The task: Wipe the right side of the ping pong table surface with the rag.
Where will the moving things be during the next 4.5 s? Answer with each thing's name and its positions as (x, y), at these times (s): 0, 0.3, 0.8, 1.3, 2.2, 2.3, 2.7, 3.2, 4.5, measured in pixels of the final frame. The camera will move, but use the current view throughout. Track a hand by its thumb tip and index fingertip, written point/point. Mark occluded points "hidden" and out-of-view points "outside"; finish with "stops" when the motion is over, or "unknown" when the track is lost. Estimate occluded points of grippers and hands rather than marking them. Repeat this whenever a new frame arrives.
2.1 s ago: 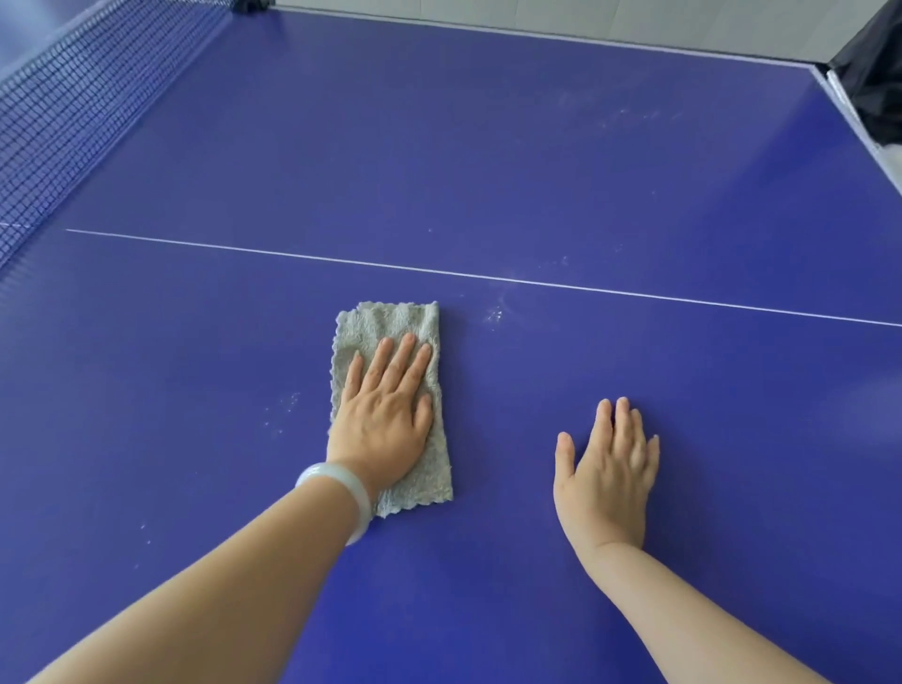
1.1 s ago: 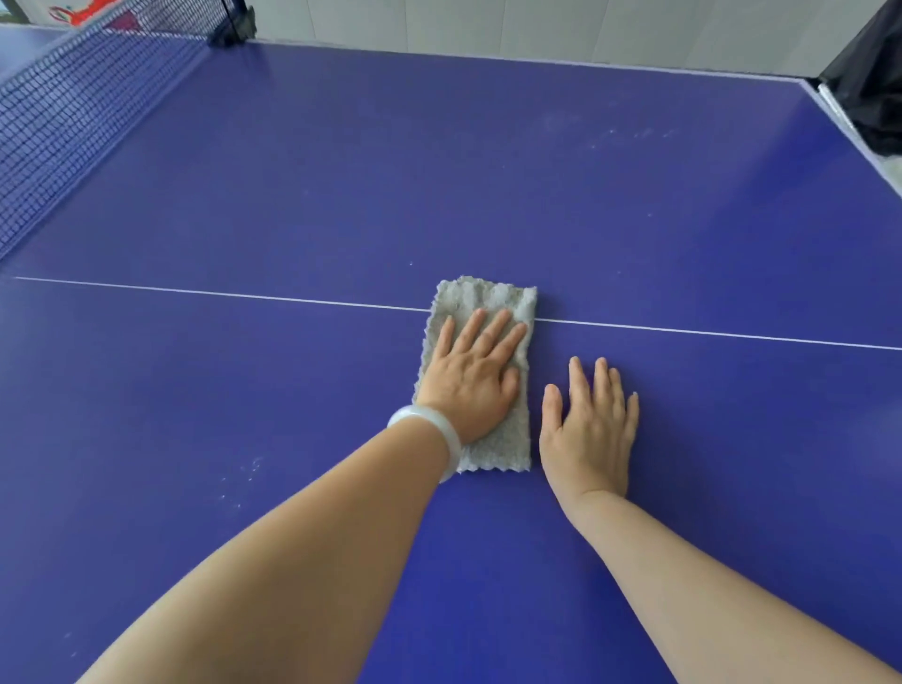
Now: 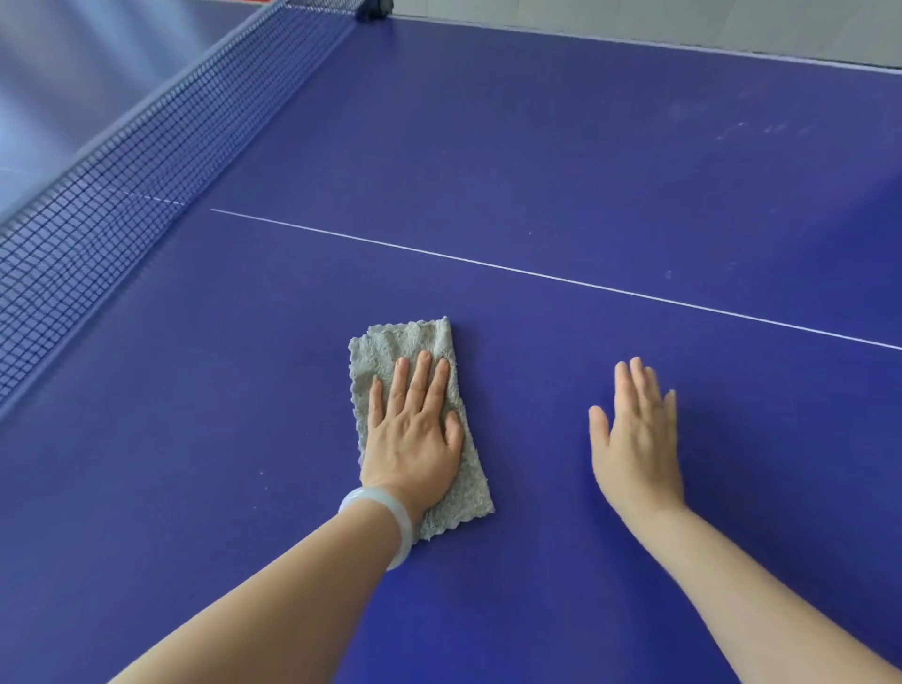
gray rag: (417, 426) (414, 428) (280, 506) (261, 622) (241, 574) (244, 572) outside outside outside
left hand: (446, 410)/(437, 356) (447, 412)/(437, 360) (310, 481)/(298, 424) (302, 605)/(304, 528) (277, 556)/(271, 485) (280, 552)/(272, 484) outside/(361, 672) outside/(210, 612) outside
right hand: (599, 408)/(629, 369) (524, 444)/(562, 406) (525, 444)/(563, 409) (520, 452)/(561, 412) (464, 534)/(490, 474) (457, 542)/(492, 485) (440, 552)/(487, 489) outside/(404, 607) (382, 683)/(415, 611)

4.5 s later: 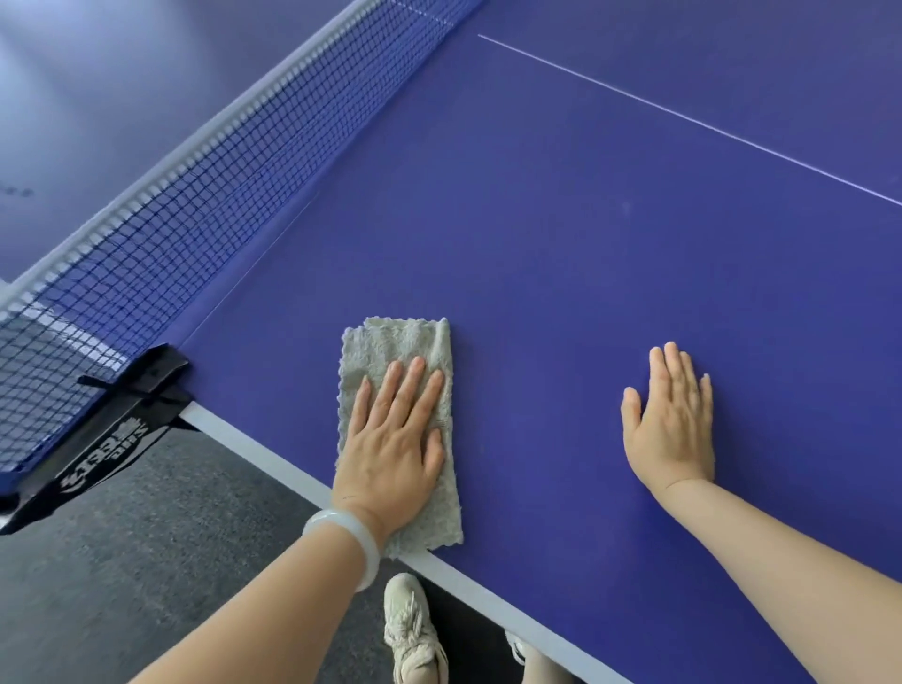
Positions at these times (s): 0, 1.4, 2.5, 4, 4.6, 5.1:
gray rag: (399, 434) (270, 407) (290, 398) (282, 360) (286, 345) (335, 284)
left hand: (429, 427)/(430, 372) (309, 398)/(303, 344) (324, 373)/(291, 329) (235, 360)/(196, 329) (222, 379)/(202, 350) (251, 394)/(219, 359)
right hand: (635, 393)/(664, 355) (491, 383)/(524, 342) (461, 367)/(489, 325) (322, 327)/(296, 288) (234, 361)/(203, 342) (285, 280)/(269, 245)

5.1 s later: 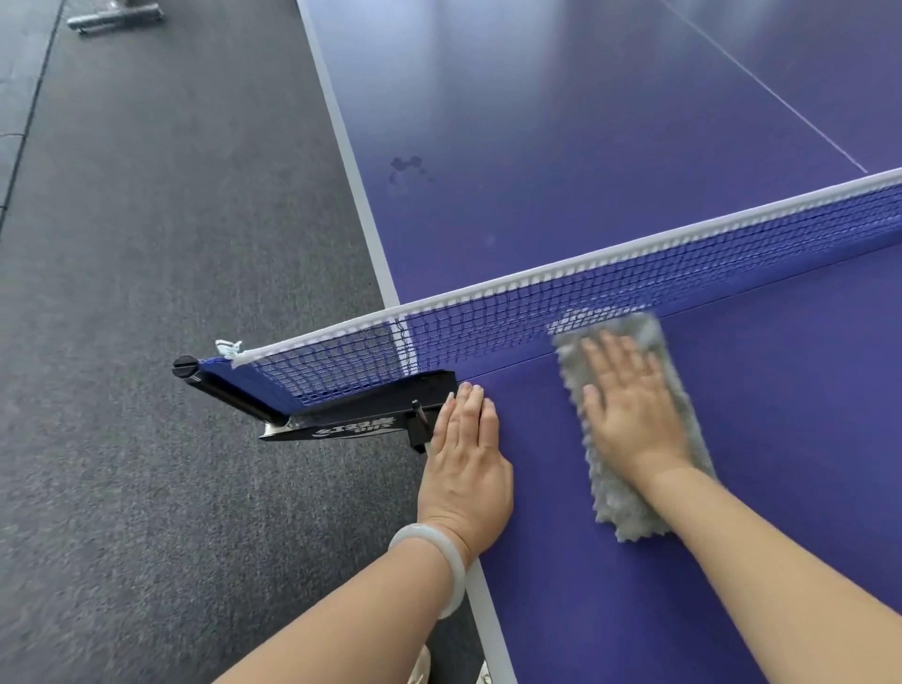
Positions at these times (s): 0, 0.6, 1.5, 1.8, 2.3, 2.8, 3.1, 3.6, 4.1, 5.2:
gray rag: (631, 423) (626, 434) (728, 542) (854, 533) (881, 493) (783, 407) (739, 380) (818, 458) (864, 380) outside
left hand: (488, 466)/(483, 413) (493, 453)/(481, 407) (595, 428)/(595, 376) (633, 393)/(622, 341) (620, 388)/(626, 337) (635, 392)/(622, 345) (620, 396)/(607, 360) (697, 379)/(719, 343) (746, 346)/(742, 318) (744, 349)/(744, 319)
right hand: (589, 387)/(591, 340) (583, 390)/(605, 345) (689, 489)/(711, 436) (826, 478)/(851, 433) (855, 443)/(896, 408) (759, 360)/(787, 326) (713, 339)/(713, 308) (798, 411)/(827, 386) (848, 333)/(881, 307) outside

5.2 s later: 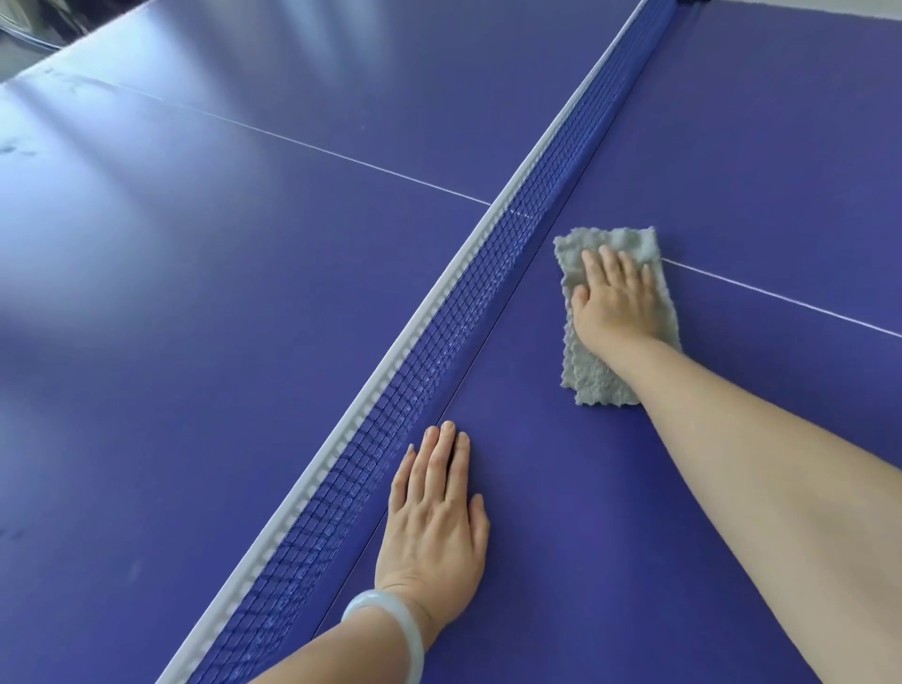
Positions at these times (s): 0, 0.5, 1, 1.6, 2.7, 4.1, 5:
gray rag: (616, 315) (576, 347) (612, 601) (901, 656) outside outside outside
left hand: (471, 498)/(458, 443) (467, 498)/(452, 441) (472, 490)/(455, 429) (471, 492)/(455, 434) (739, 546)/(722, 478) (757, 553)/(722, 478) (755, 551)/(720, 479)
right hand: (585, 285)/(595, 247) (537, 316)/(554, 276) (559, 566)/(555, 495) (848, 584)/(869, 520) outside outside (818, 642)/(811, 559)

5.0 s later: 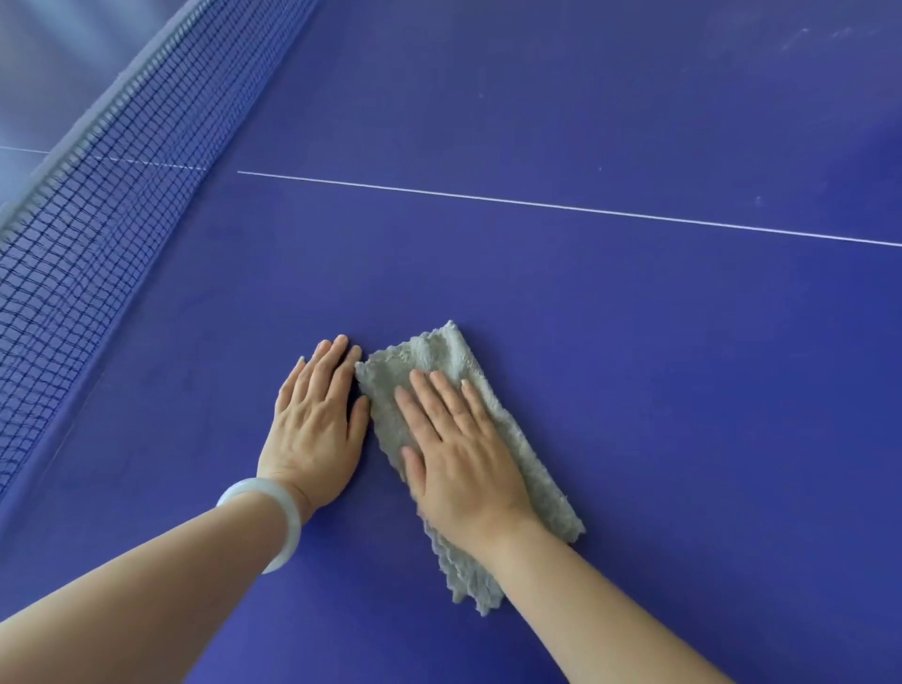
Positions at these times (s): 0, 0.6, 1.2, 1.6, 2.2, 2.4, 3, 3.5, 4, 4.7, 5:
gray rag: (465, 460) (636, 511) (669, 507) (548, 660) outside outside (796, 631) (899, 623) (900, 629) (821, 539) (888, 438)
left hand: (360, 393)/(352, 348) (362, 393)/(354, 345) (481, 493)/(472, 428) (472, 508)/(474, 438) (476, 497)/(476, 433) (477, 498)/(476, 435) (475, 498)/(472, 437) (473, 502)/(472, 444) (717, 479)/(698, 416) (717, 482)/(691, 429) (713, 479)/(690, 418)
right hand: (411, 443)/(413, 386) (585, 472)/(601, 409) (624, 459)/(650, 408) (481, 608)/(502, 533) (619, 661)/(621, 576) (824, 620)/(896, 590) (768, 568)/(840, 541) (850, 556)/(891, 503) (853, 566)/(876, 500) (767, 517)/(734, 452) (848, 394)/(885, 352)

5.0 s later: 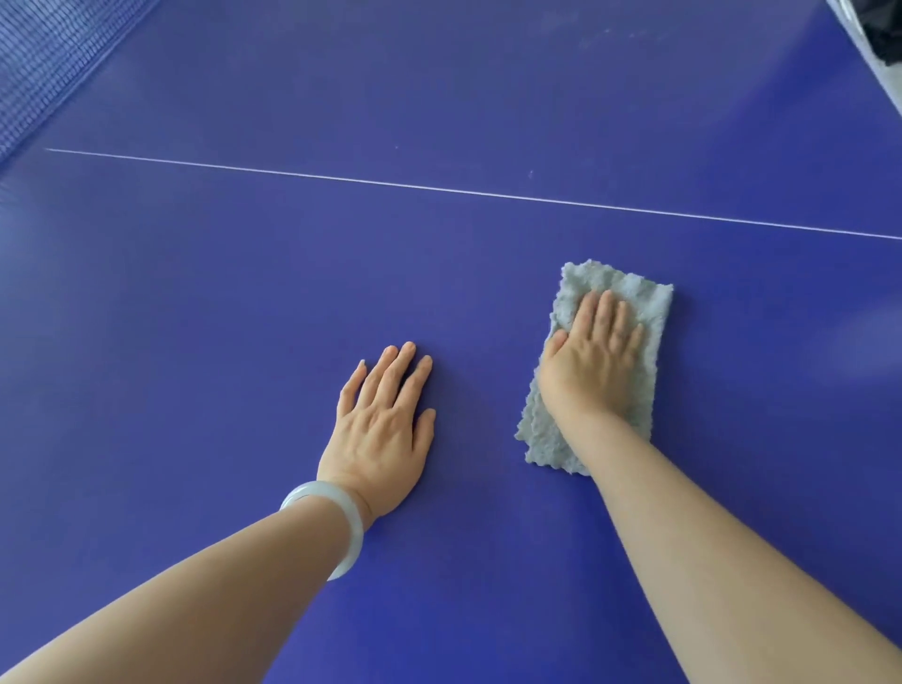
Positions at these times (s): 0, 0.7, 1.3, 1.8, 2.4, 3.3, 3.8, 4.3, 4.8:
gray rag: (598, 368) (529, 423) (488, 325) (567, 294) (543, 372) (762, 478) (762, 481) (794, 474) (830, 495)
left hand: (424, 405)/(420, 355) (424, 403)/(423, 357) (426, 402)/(422, 357) (423, 404)/(419, 361) (426, 404)/(421, 358) (423, 404)/(419, 358) (573, 405)/(572, 351) (621, 396)/(614, 343) (628, 395)/(618, 342)
right hand: (564, 331)/(598, 294) (483, 406)/(479, 353) (469, 289)/(459, 252) (547, 259)/(571, 228) (522, 333)/(545, 292) (739, 429)/(758, 387) (740, 432)/(750, 388) (753, 444)/(741, 392) (799, 452)/(799, 400)

